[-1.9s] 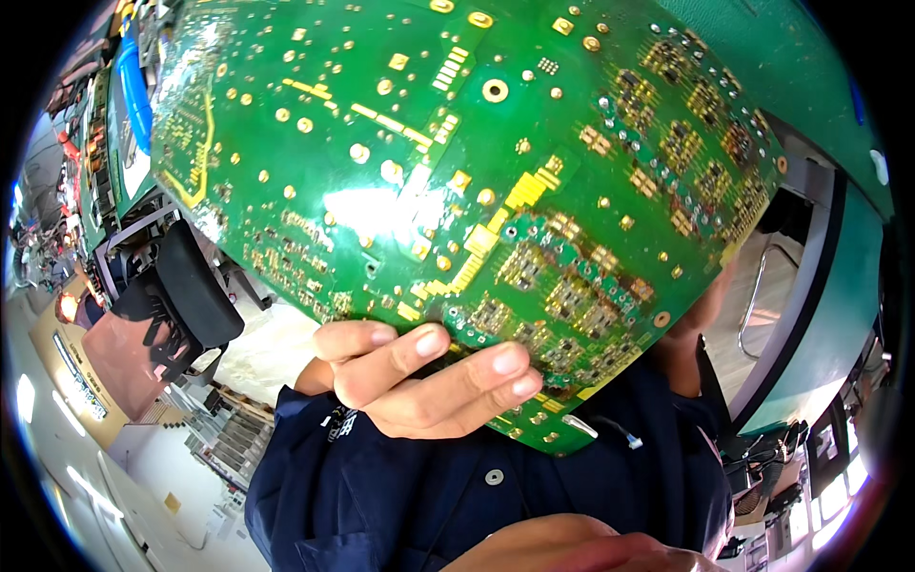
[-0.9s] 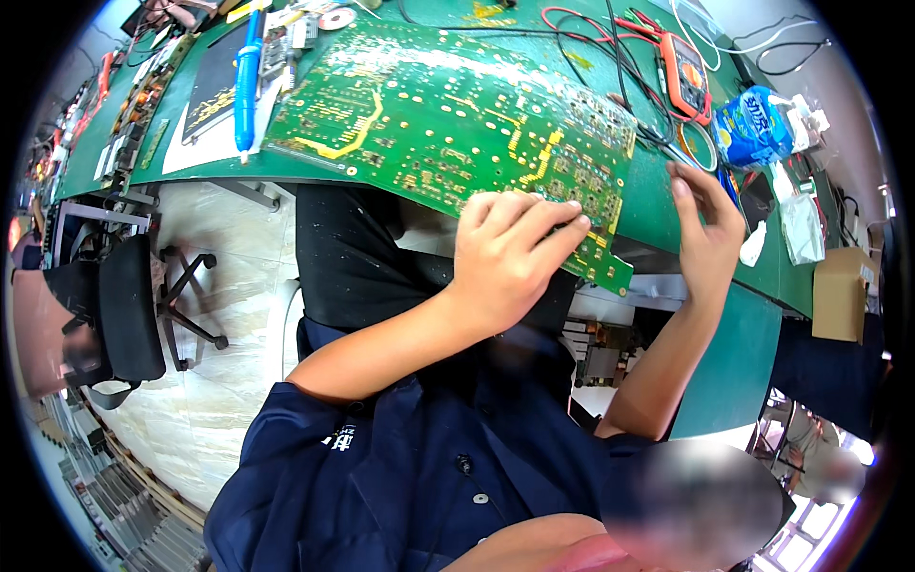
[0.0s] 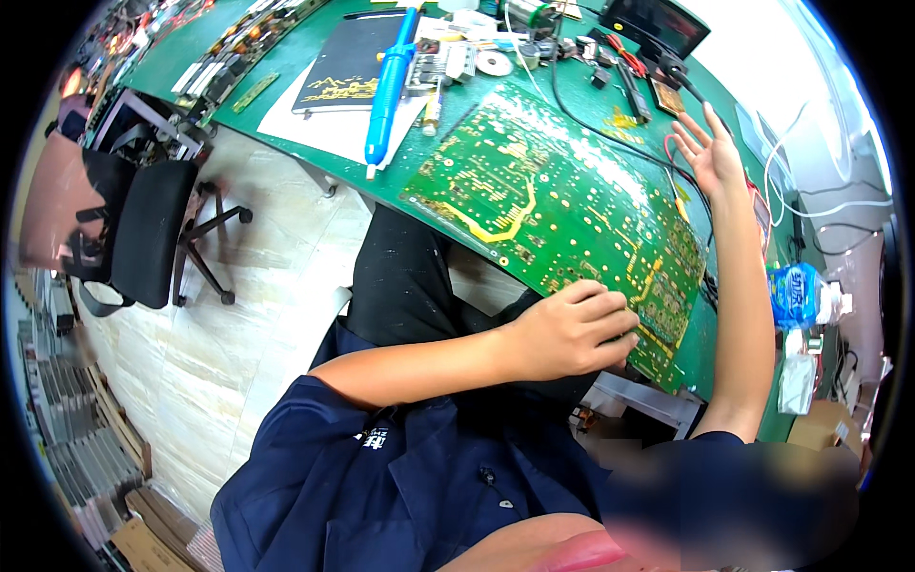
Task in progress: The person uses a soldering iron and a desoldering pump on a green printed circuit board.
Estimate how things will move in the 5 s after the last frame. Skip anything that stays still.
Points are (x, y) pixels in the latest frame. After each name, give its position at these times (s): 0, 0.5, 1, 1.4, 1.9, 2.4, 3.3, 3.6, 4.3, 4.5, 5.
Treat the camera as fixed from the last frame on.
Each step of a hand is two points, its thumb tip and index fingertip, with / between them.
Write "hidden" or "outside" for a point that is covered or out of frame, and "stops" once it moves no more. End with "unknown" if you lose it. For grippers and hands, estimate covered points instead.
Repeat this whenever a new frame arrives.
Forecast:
large green printed circuit board: (569, 214) (569, 215) (575, 208) (594, 238) stops
black-handled soldering iron: (692, 89) (719, 99) (762, 145) (765, 203) (791, 238) (797, 261) (771, 259) (754, 264) (755, 270) (751, 266) (760, 269)
thin silver solder wire: (523, 60) (523, 60) (523, 60) (523, 60) hidden hidden hidden (676, 196) (570, 82) (539, 72) hidden
left hand: (617, 356)/(631, 336) (628, 351)/(634, 338) (652, 336)/(660, 320) (623, 308)/(644, 289) (522, 69)/(522, 64) (600, 53)/(590, 69) (670, 174)/(668, 180) (669, 166)/(669, 167) (618, 133)/(627, 127) (592, 126)/(602, 120) (564, 112)/(561, 114)
right hand: (705, 102)/(696, 108) (753, 109)/(735, 100) (797, 168)/(777, 149) (806, 222)/(794, 208) (810, 271)/(802, 255) (820, 279)/(799, 245) (796, 285)/(778, 257) (811, 301)/(773, 264) (810, 309)/(774, 272) (805, 301)/(771, 267) (801, 292)/(767, 264)

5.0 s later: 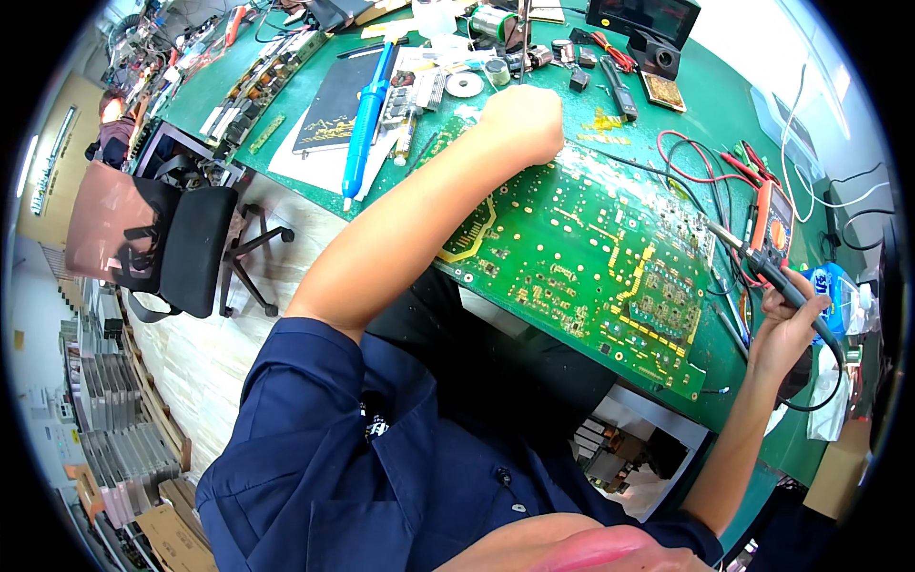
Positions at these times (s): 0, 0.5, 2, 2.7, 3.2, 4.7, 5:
black-handled soldering iron: (775, 276) (774, 262) (774, 268) (756, 298) (758, 296) stops
thin silver solder wire: hidden hidden (653, 193) (656, 205) (659, 216) stops
left hand: (541, 124)/(542, 126) (548, 101)/(550, 102) (631, 177)/(617, 181) (632, 188)/(621, 189) (638, 187)/(628, 187) (639, 192)/(634, 185) (631, 190)/(627, 187)
right hand: (824, 301)/(785, 269) (831, 296)/(788, 258) (803, 287)/(786, 266) (790, 307)/(779, 293) (792, 307)/(779, 294) (790, 297)/(774, 297) (790, 294)/(775, 297)

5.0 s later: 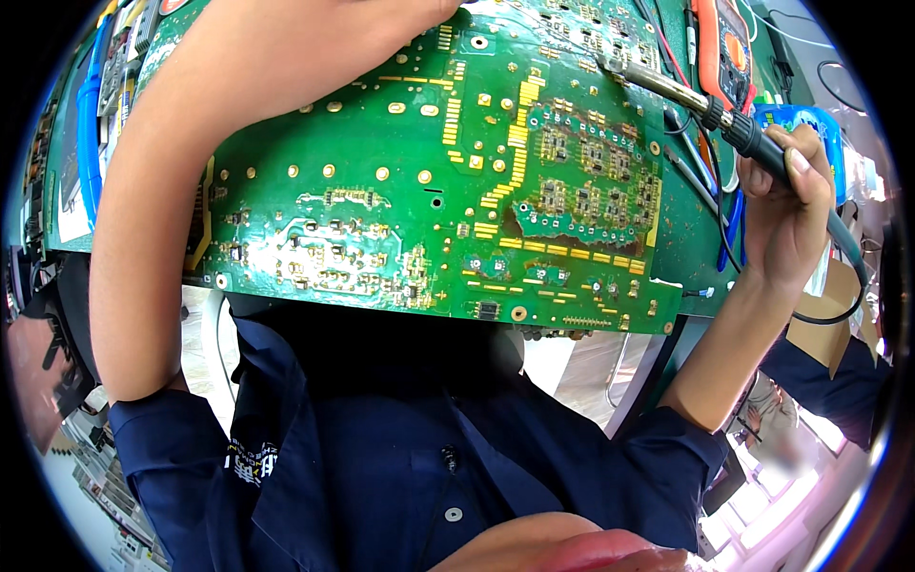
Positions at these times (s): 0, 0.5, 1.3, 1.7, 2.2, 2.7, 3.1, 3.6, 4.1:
thin silver solder wire: (522, 14) (527, 19) (533, 17) (536, 19) (536, 18) (537, 20) (540, 22) (543, 27) (546, 27)
right hand: (800, 157)/(772, 153) (805, 160)/(778, 165) (799, 176)/(768, 151) (803, 178)/(772, 157) (801, 181)/(769, 154) (804, 164)/(776, 167) stops

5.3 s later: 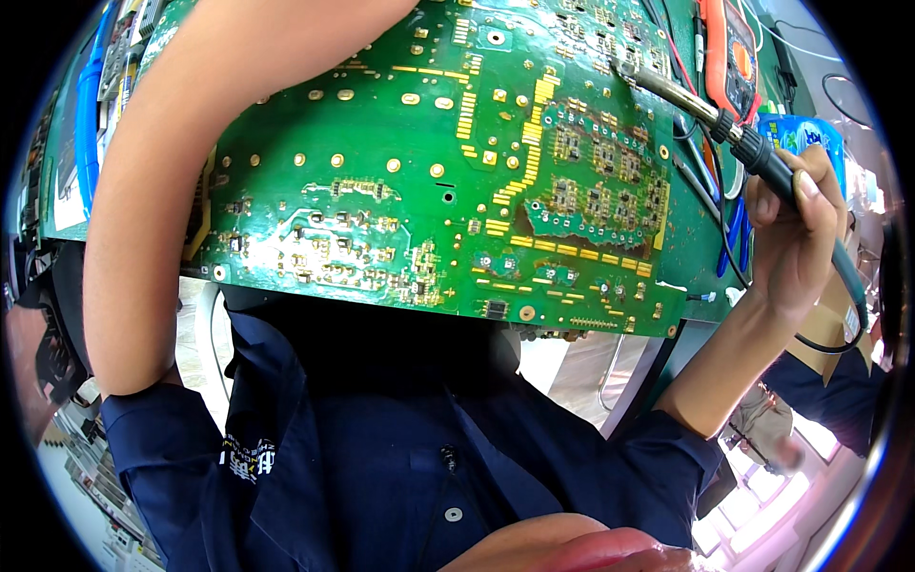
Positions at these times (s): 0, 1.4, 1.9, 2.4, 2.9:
black-handled soldering iron: (751, 149) (737, 123) (747, 126) (747, 123) (737, 117)
blue desoldering pump: (90, 100) (90, 100) (90, 100) (90, 100) (125, 74)
left hand: outside (608, 80)/(555, 1) unknown
right hand: (810, 177)/(779, 167) (773, 123)/(764, 138) (785, 133)/(768, 137) (785, 132)/(771, 142) (776, 119)/(767, 135)

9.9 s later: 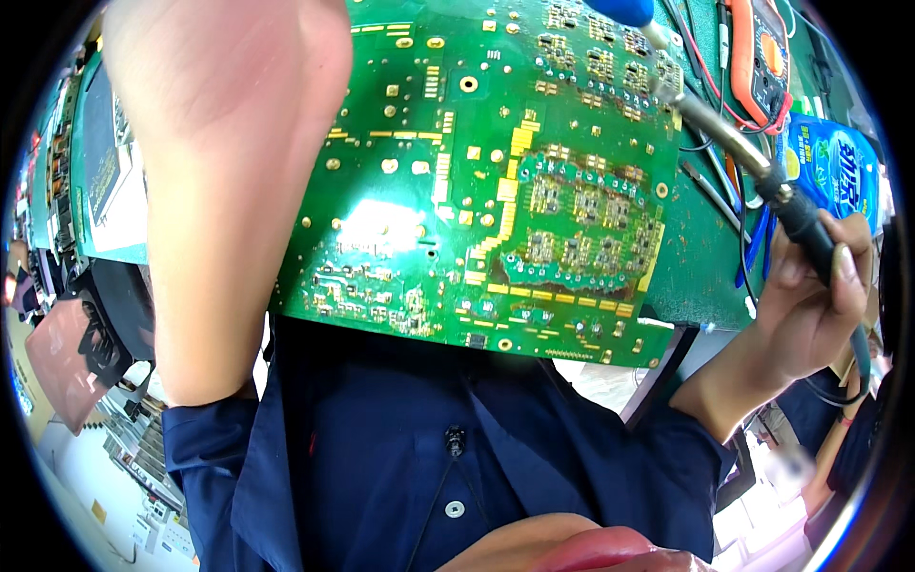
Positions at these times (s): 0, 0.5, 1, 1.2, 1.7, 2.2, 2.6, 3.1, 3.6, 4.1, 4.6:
black-handled soldering iron: (793, 212) (761, 220) (729, 237) (718, 241) (706, 244) (711, 242) (730, 260) hidden outside (639, 519) (875, 246)
blue desoldering pump: (622, 9) (581, 4) hidden hidden hidden outside hidden (292, 235) (513, 382) (591, 390) (106, 151)
right hand: (852, 263)/(822, 211) (813, 279)/(801, 216) (740, 320)/(765, 264) (730, 315)/(750, 262) (711, 302)/(731, 275) (719, 294)/(735, 270) (733, 281)/(743, 254) unknown

